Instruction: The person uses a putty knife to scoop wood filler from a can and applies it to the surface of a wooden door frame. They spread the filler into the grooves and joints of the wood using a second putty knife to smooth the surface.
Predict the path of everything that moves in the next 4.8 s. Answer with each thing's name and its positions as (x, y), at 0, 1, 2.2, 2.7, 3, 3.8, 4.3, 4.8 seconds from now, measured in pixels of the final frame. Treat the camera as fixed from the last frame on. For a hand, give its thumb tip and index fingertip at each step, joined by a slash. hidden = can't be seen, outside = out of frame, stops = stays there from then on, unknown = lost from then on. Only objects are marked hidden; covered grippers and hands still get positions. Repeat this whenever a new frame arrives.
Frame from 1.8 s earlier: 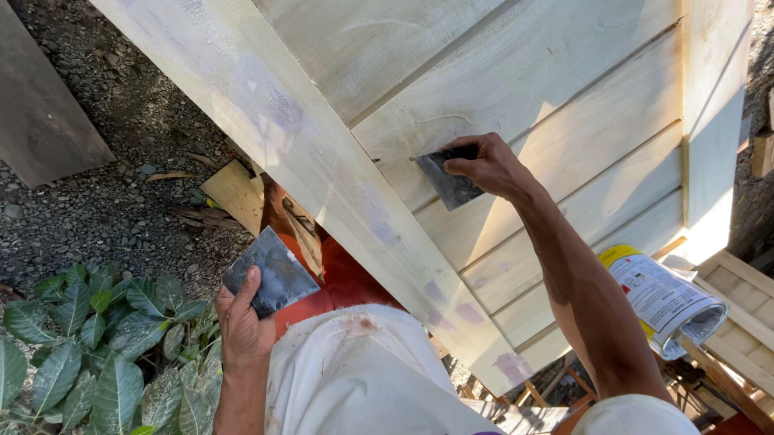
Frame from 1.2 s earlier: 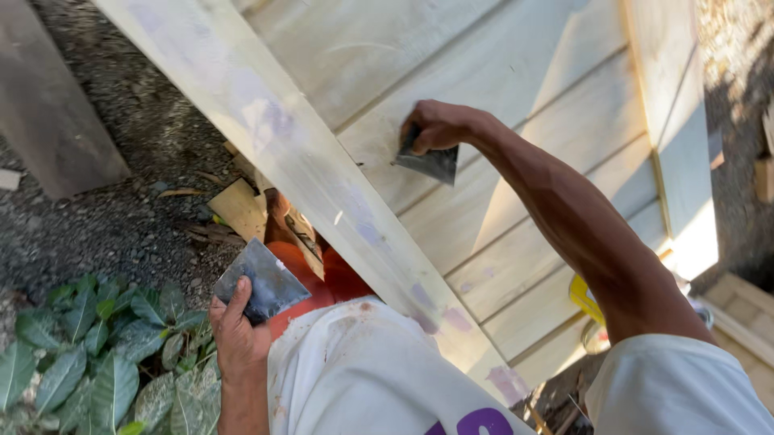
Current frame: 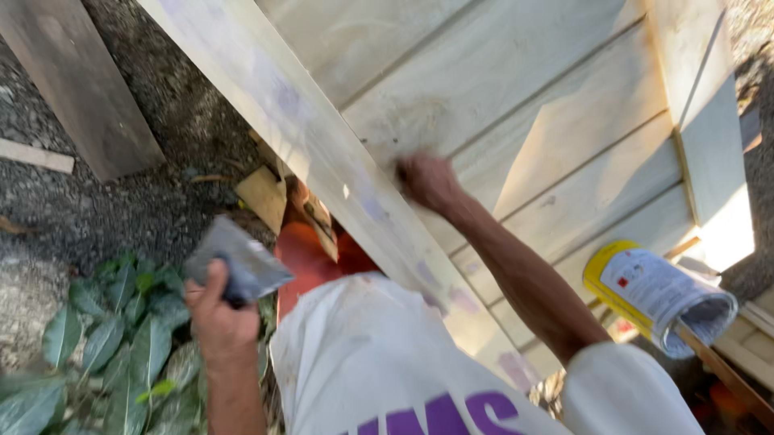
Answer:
gray filler-smeared putty knife: (237, 262) (293, 140) (307, 216) (312, 267) (330, 262) (347, 216) (341, 240) (284, 242)
dark putty knife with black grip: (405, 175) (409, 166) (417, 163) (424, 200) (444, 205) (418, 265) (433, 218) (426, 187)
left hand: (213, 267)/(209, 252) (274, 127)/(272, 132) (291, 211)/(295, 205) (295, 248)/(295, 233) (320, 254)/(325, 239) (334, 214)/(336, 198) (332, 232)/(336, 235) (262, 236)/(275, 239)
right hand: (405, 165)/(398, 157) (424, 185)/(405, 170) (423, 200)/(400, 183) (428, 226)/(406, 212) (447, 222)/(424, 207) (426, 255)/(423, 236) (440, 229)/(438, 211) (427, 215)/(408, 198)

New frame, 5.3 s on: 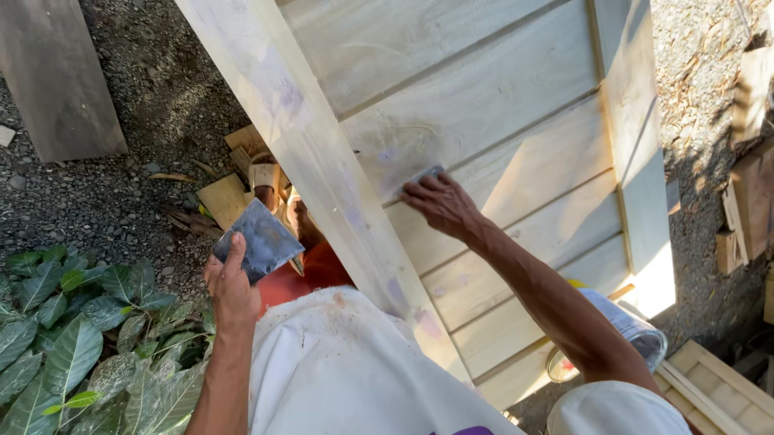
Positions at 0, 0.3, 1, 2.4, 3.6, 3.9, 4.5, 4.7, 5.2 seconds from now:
gray filler-smeared putty knife: (259, 242) (257, 253) (249, 255) (357, 182) (245, 234) (233, 235) (217, 231) (215, 233) (223, 229)
dark putty knife with black grip: (421, 180) (425, 172) (437, 167) (425, 230) (444, 159) (448, 154) (395, 163) (400, 165) (395, 147)
left hand: (236, 235)/(243, 233) (238, 250)/(246, 250) (222, 250)/(233, 249) (354, 176)/(348, 161) (229, 225)/(234, 227) (216, 229)/(221, 232) (188, 222)/(186, 230) (191, 224)/(191, 223) (202, 222)/(218, 218)
right hand: (423, 201)/(403, 188) (429, 202)/(410, 195) (442, 196)/(418, 184) (427, 218)/(424, 202) (439, 179)/(426, 158) (442, 177)/(427, 156) (399, 177)/(389, 158) (397, 188)/(388, 166) (404, 165)/(387, 151)

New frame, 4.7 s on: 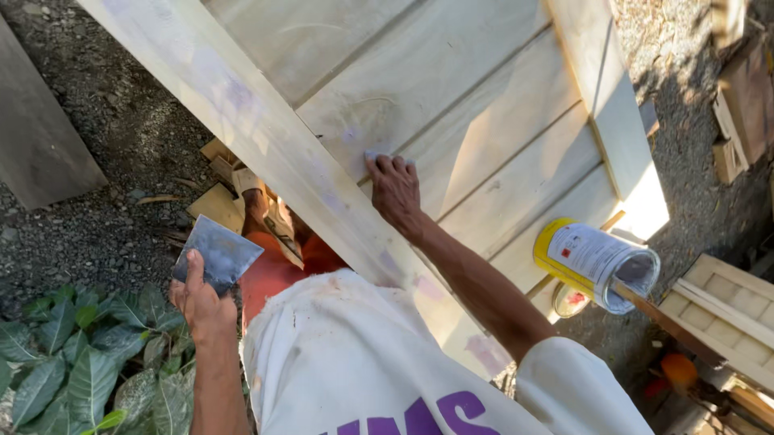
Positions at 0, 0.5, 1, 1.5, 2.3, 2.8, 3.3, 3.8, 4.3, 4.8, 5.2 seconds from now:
gray filler-smeared putty knife: (218, 255) (225, 249) (222, 246) (212, 248) (212, 251) (208, 256) (210, 246) (217, 230) (209, 238) (222, 228) (188, 248)
dark putty knife with black grip: (382, 161) (375, 144) (371, 125) (366, 134) (415, 124) (429, 127) (404, 148) (400, 145) (428, 133) (425, 137) (430, 108)
left hand: (193, 250)/(193, 249) (203, 246)/(219, 240) (193, 248)/(186, 257) (187, 245)/(191, 243) (178, 253)/(177, 263) (175, 253)/(181, 248) (182, 241)/(183, 230) (188, 226)/(190, 212) (181, 234)/(190, 226) (197, 222)/(203, 214) (157, 243)/(173, 232)
right hand: (383, 183)/(371, 163) (386, 159)/(368, 149) (386, 143)/(370, 135) (380, 142)/(361, 136) (419, 152)/(395, 138) (424, 153)/(408, 133) (398, 169)/(396, 143) (388, 170)/(387, 151) (416, 144)/(421, 130) (403, 144)/(407, 124) (423, 116)/(421, 105)

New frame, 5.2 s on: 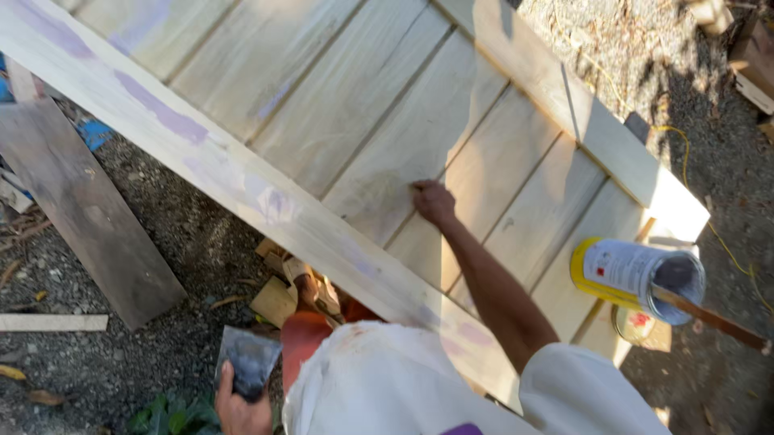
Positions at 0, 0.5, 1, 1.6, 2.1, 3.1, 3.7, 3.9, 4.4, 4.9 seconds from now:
gray filler-smeared putty knife: (248, 362) (249, 328) (232, 294) (137, 292) (281, 182) (479, 238) (470, 286) (467, 291) (474, 324) (493, 272)
dark putty knife with black grip: (420, 186) (417, 180) (414, 173) (410, 156) (340, 168) (485, 276) (497, 278) (487, 292) (504, 292) (477, 297)
left hand: (223, 364)/(235, 351) (246, 321)/(255, 315) (220, 291)/(230, 284) (120, 230)/(161, 229) (293, 190)/(286, 150) (471, 291)/(490, 199) (453, 324)/(489, 250) (451, 326)/(488, 253) (471, 373)/(485, 293) (505, 274)/(492, 269)
right hand: (416, 194)/(413, 186) (404, 191)/(407, 187) (403, 190)/(394, 175) (396, 164)/(396, 156) (340, 178)/(344, 160) (498, 287)/(489, 276) (474, 303)/(481, 275) (461, 316)/(468, 293) (501, 306)/(509, 289) (492, 287)/(490, 287)

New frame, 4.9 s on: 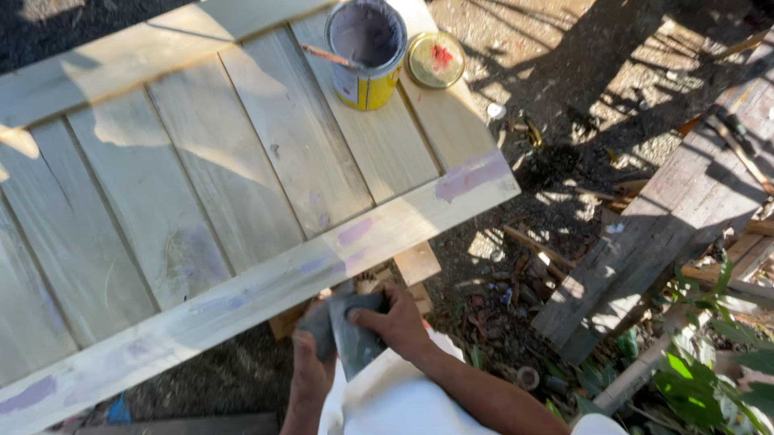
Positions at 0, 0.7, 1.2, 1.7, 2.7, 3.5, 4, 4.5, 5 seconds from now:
gray filler-smeared putty knife: (319, 326) (314, 300) (291, 299) (337, 319) (351, 312) (339, 308) (333, 292) (335, 329) (294, 323)
dark putty knife with black grip: (358, 329) (361, 304) (320, 337) (349, 315) (357, 313) (350, 305) (342, 297) (362, 221) (365, 321)
left hand: (303, 339)/(341, 304) (331, 305)/(289, 280) (290, 311)/(283, 289) (325, 306)/(319, 282) (359, 305)/(337, 289) (348, 303)/(331, 289) (323, 281)/(312, 264) (322, 342)/(341, 305) (327, 344)/(274, 304)
right hand: (356, 314)/(368, 302) (361, 306)/(375, 306) (329, 346)/(321, 332) (346, 307)/(345, 291) (359, 307)/(355, 295) (350, 310)/(346, 295) (338, 293)/(336, 282) (364, 199)/(367, 205) (362, 323)/(366, 308)

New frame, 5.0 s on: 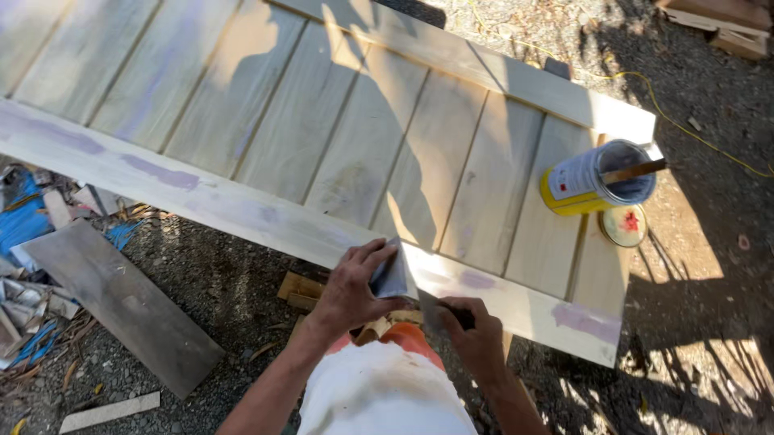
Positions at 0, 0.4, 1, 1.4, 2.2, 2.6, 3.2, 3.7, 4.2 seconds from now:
gray filler-smeared putty knife: (393, 273) (399, 307) (368, 240) (390, 229) (539, 136) (579, 108) (610, 134) (599, 182) (610, 177)
dark putty knife with black grip: (443, 313) (495, 289) (527, 257) (553, 139) (691, 165) outside outside outside outside
long wooden stirring stick: (629, 173) (629, 173) (629, 173) (629, 173) outside outside outside outside outside
left hand: (407, 308)/(389, 246) (398, 329)/(399, 283) (367, 253)/(355, 236) (386, 226)/(381, 217) (535, 126)/(533, 132) (579, 91)/(571, 104) (599, 105)/(605, 116) (592, 152)/(600, 165) (599, 146)/(600, 160)
right hand: (441, 312)/(449, 303) (484, 304)/(485, 294) (538, 216)/(539, 243) (564, 99)/(567, 101) (732, 120)/(713, 129) outside outside outside outside

